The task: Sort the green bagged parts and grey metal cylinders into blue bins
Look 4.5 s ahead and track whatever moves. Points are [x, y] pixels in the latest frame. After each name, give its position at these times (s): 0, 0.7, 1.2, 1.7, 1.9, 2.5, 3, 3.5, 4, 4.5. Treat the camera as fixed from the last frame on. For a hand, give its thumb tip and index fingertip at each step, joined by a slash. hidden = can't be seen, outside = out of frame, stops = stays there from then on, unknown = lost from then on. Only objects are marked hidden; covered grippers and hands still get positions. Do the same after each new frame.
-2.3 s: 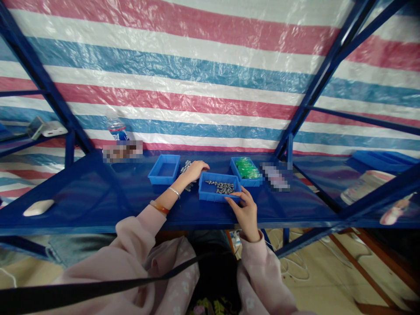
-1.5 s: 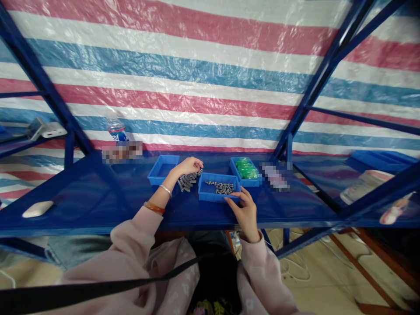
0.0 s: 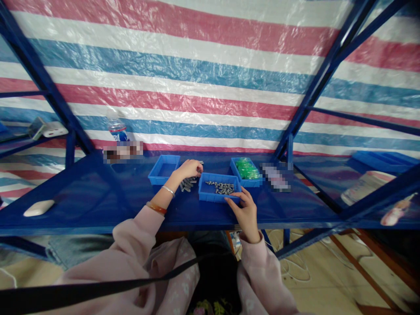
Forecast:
left hand: [199, 175]/[202, 174] [200, 177]/[206, 176] [203, 171]/[208, 169] [210, 177]/[214, 172] [210, 177]/[214, 172] [199, 170]/[202, 168] [200, 174]/[202, 173] [201, 173]/[206, 174] [204, 173]/[209, 174] [204, 169]/[208, 165]

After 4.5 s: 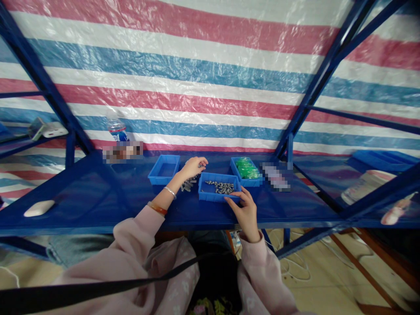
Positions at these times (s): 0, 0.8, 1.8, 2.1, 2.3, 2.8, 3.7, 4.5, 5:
left hand: [204, 168]/[208, 165] [211, 178]/[215, 172] [203, 173]/[209, 171] [202, 171]/[207, 172] [203, 170]/[206, 172] [203, 170]/[204, 168] [206, 168]/[206, 164] unknown

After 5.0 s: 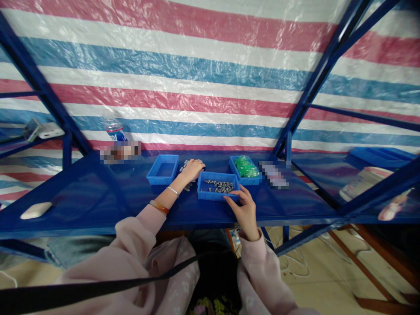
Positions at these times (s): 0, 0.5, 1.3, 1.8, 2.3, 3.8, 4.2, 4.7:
left hand: [203, 169]/[205, 170] [205, 170]/[208, 171] [207, 173]/[212, 169] [208, 174]/[212, 171] [200, 167]/[202, 166] [202, 172]/[207, 172] [208, 167]/[210, 161] [210, 179]/[216, 173]

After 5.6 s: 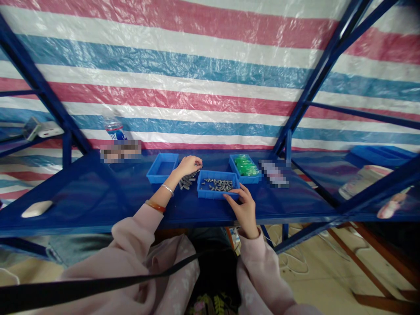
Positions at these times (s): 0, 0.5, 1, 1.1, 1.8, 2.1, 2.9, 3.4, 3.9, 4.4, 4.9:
left hand: [201, 167]/[203, 166] [200, 170]/[200, 172] [205, 163]/[205, 164] [204, 171]/[205, 170] [199, 166]/[203, 165] [201, 169]/[206, 169] [205, 166]/[207, 163] [206, 181]/[212, 175] [199, 161]/[202, 157] [200, 167]/[203, 166] [202, 169]/[207, 168]

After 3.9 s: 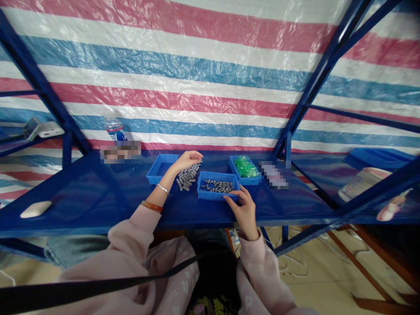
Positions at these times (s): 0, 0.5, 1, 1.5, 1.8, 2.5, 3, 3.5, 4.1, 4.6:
left hand: [199, 162]/[203, 159] [200, 168]/[203, 168] [202, 170]/[207, 169] [202, 171]/[206, 171] [200, 170]/[204, 171] [203, 172]/[207, 173] [201, 168]/[207, 164] [207, 173]/[213, 164] [207, 175]/[212, 167] [207, 181]/[209, 175]

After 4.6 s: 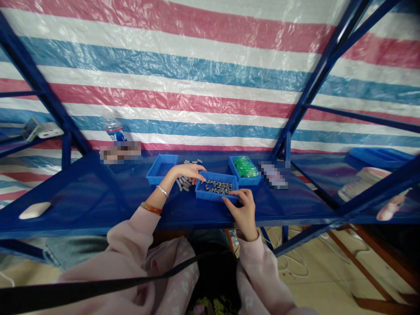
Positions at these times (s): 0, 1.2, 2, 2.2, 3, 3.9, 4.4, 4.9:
blue bin with small dark metal parts: [217, 186] [228, 181] [226, 181] [223, 183] [222, 179] [222, 171] stops
left hand: [206, 182]/[208, 176] [203, 150]/[206, 154] [213, 181]/[212, 179] [211, 180]/[211, 177] [211, 170]/[210, 166] [226, 186]/[231, 186] [226, 183]/[234, 180] [225, 182]/[233, 180]
right hand: [225, 197]/[229, 194] [226, 201]/[234, 201] [223, 199]/[232, 200] [220, 199]/[229, 196] [226, 195]/[233, 186] [234, 186]/[235, 173] [238, 181]/[233, 173] [237, 179]/[231, 175]

